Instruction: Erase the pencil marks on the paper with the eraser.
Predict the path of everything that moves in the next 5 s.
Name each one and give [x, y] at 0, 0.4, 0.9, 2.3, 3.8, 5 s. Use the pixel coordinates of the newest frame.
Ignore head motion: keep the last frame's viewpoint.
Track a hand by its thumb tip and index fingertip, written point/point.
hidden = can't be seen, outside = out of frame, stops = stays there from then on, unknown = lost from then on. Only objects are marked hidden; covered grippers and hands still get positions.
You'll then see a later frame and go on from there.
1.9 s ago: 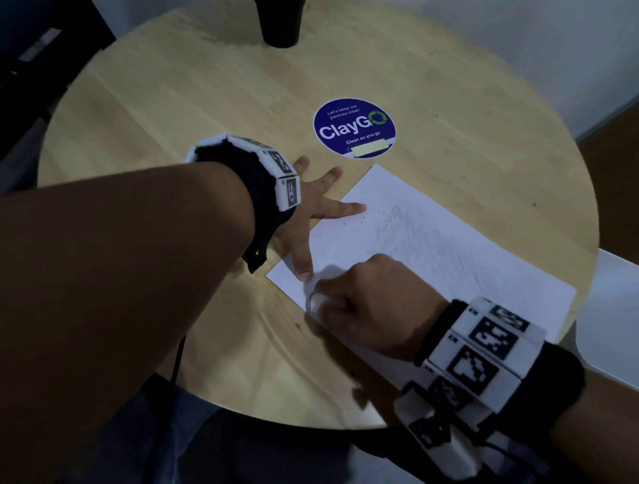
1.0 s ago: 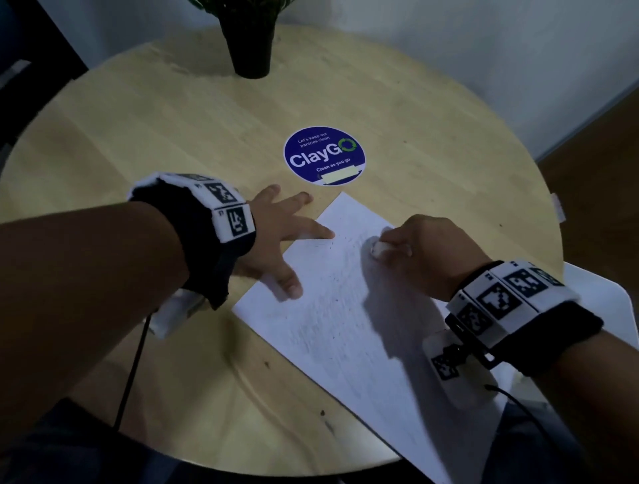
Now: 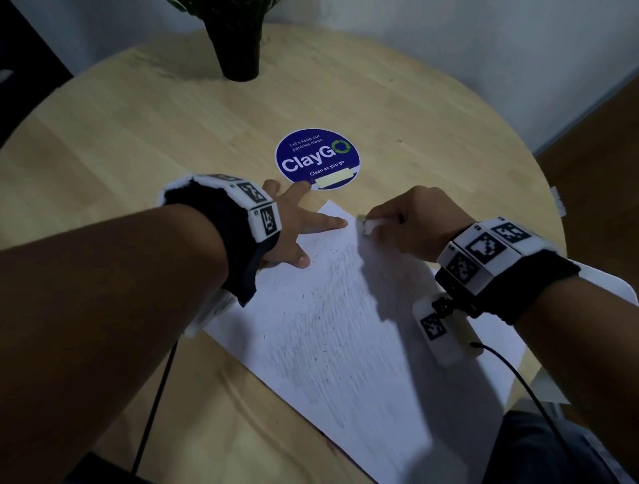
small white eraser: [367, 226] [359, 236] [355, 239] [368, 231] [333, 265] [341, 272]
right hand: [375, 227]/[361, 234] [365, 230]/[360, 245] [359, 232]/[354, 246] [372, 228]/[372, 243] [340, 260]/[352, 275] [347, 270]/[358, 288]

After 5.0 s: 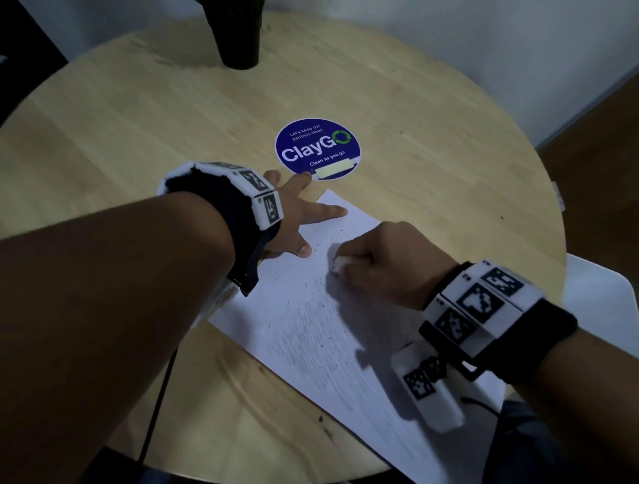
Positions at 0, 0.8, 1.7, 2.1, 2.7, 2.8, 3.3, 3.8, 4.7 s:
small white eraser: [340, 261] [348, 234] [348, 237] [337, 249] [333, 269] [339, 262] [318, 284] [323, 261] [357, 245]
left hand: [310, 246]/[343, 203] [310, 246]/[341, 202] [312, 236]/[338, 206] [287, 281]/[330, 212] [289, 278]/[330, 211] stops
right hand: [346, 260]/[358, 278] [352, 233]/[361, 244] [352, 234]/[341, 240] [346, 250]/[352, 260] [343, 268]/[346, 283] [345, 259]/[343, 272] [323, 283]/[323, 292] [325, 261]/[320, 271] [363, 244]/[364, 257]

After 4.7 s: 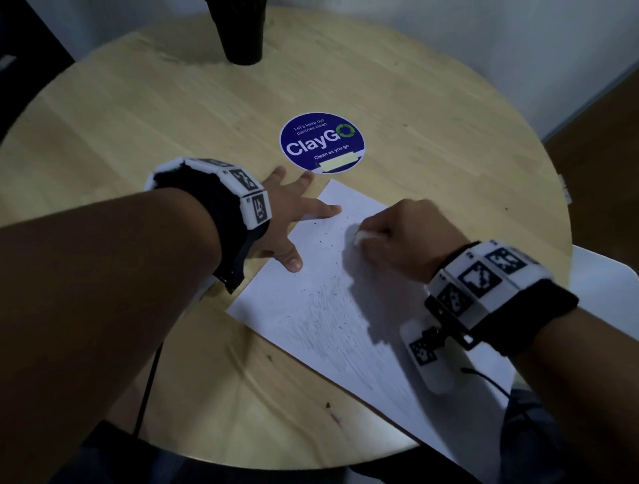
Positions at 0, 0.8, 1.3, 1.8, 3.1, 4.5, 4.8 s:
small white eraser: [361, 237] [369, 235] [334, 276] [345, 265] [336, 261] [326, 284] [320, 289]
left hand: [295, 268]/[335, 203] [296, 270]/[335, 202] [296, 269]/[335, 202] [297, 269]/[335, 202] [300, 266]/[339, 192] [265, 316]/[313, 238] [266, 315]/[312, 237]
right hand: [367, 235]/[368, 248] [373, 235]/[376, 249] [333, 279]/[345, 290] [349, 263]/[358, 279] [338, 264]/[319, 253] [333, 284]/[329, 301] [326, 286]/[318, 300]

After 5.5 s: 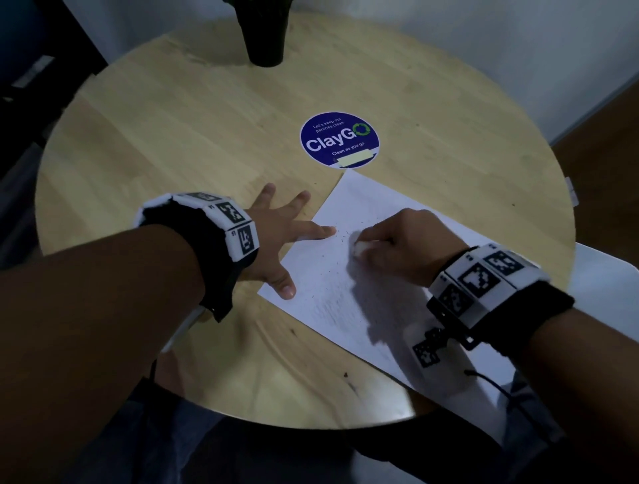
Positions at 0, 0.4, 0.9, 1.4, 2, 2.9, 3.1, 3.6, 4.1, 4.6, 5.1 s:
small white eraser: [361, 247] [341, 272] [358, 255] [343, 269] [339, 273] [324, 288] [326, 278] [332, 286] [328, 307] [322, 298] [329, 261]
right hand: [360, 247]/[355, 258] [347, 269]/[343, 283] [362, 254]/[360, 268] [344, 264]/[338, 274] [339, 271]/[328, 279] [326, 286]/[320, 302] [325, 279]/[316, 289] [333, 283]/[327, 295] [326, 304]/[322, 316] [327, 295]/[325, 310] [329, 261]/[319, 265]

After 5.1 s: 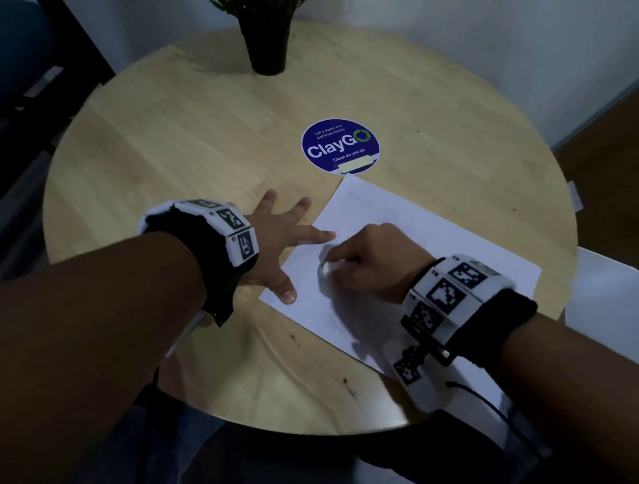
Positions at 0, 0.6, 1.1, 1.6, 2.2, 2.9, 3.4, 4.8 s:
small white eraser: [329, 266] [386, 217] [398, 222] [392, 207] [367, 219] [384, 214] [383, 217] [374, 229]
left hand: [290, 303]/[331, 230] [310, 301]/[330, 234] [337, 249]/[367, 192] [333, 252]/[356, 190] [331, 252]/[359, 190] [334, 250]/[368, 193] stops
right hand: [328, 266]/[318, 270] [385, 218]/[377, 217] [402, 226]/[390, 216] [391, 206]/[380, 205] [368, 213]/[365, 218] [391, 209]/[393, 218] [388, 213]/[380, 221] [377, 226]/[372, 233]

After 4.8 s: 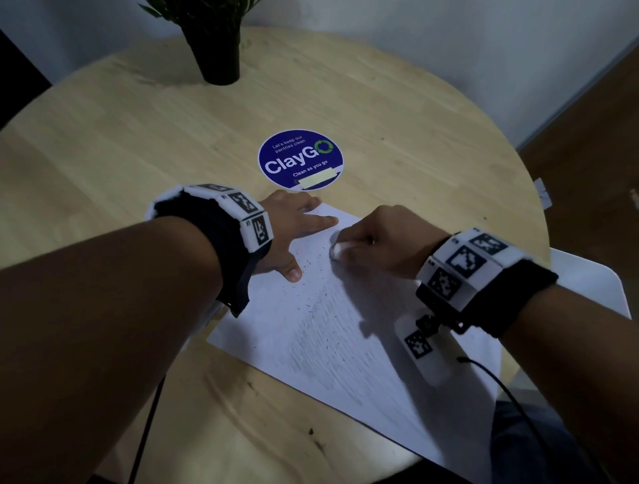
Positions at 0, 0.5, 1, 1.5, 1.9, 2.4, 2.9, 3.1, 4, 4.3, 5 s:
small white eraser: [339, 250] [327, 252] [357, 225] [361, 231] [349, 243] [359, 226] [361, 235] [341, 260] [348, 248] [343, 255] [353, 242]
right hand: [341, 247]/[338, 254] [328, 245]/[328, 254] [364, 223]/[369, 233] [359, 229]/[365, 239] [353, 240]/[359, 248] [362, 224]/[380, 229] [357, 232]/[373, 236] [342, 253]/[355, 258] [350, 246]/[361, 253] [345, 252]/[344, 257] [356, 241]/[365, 251]

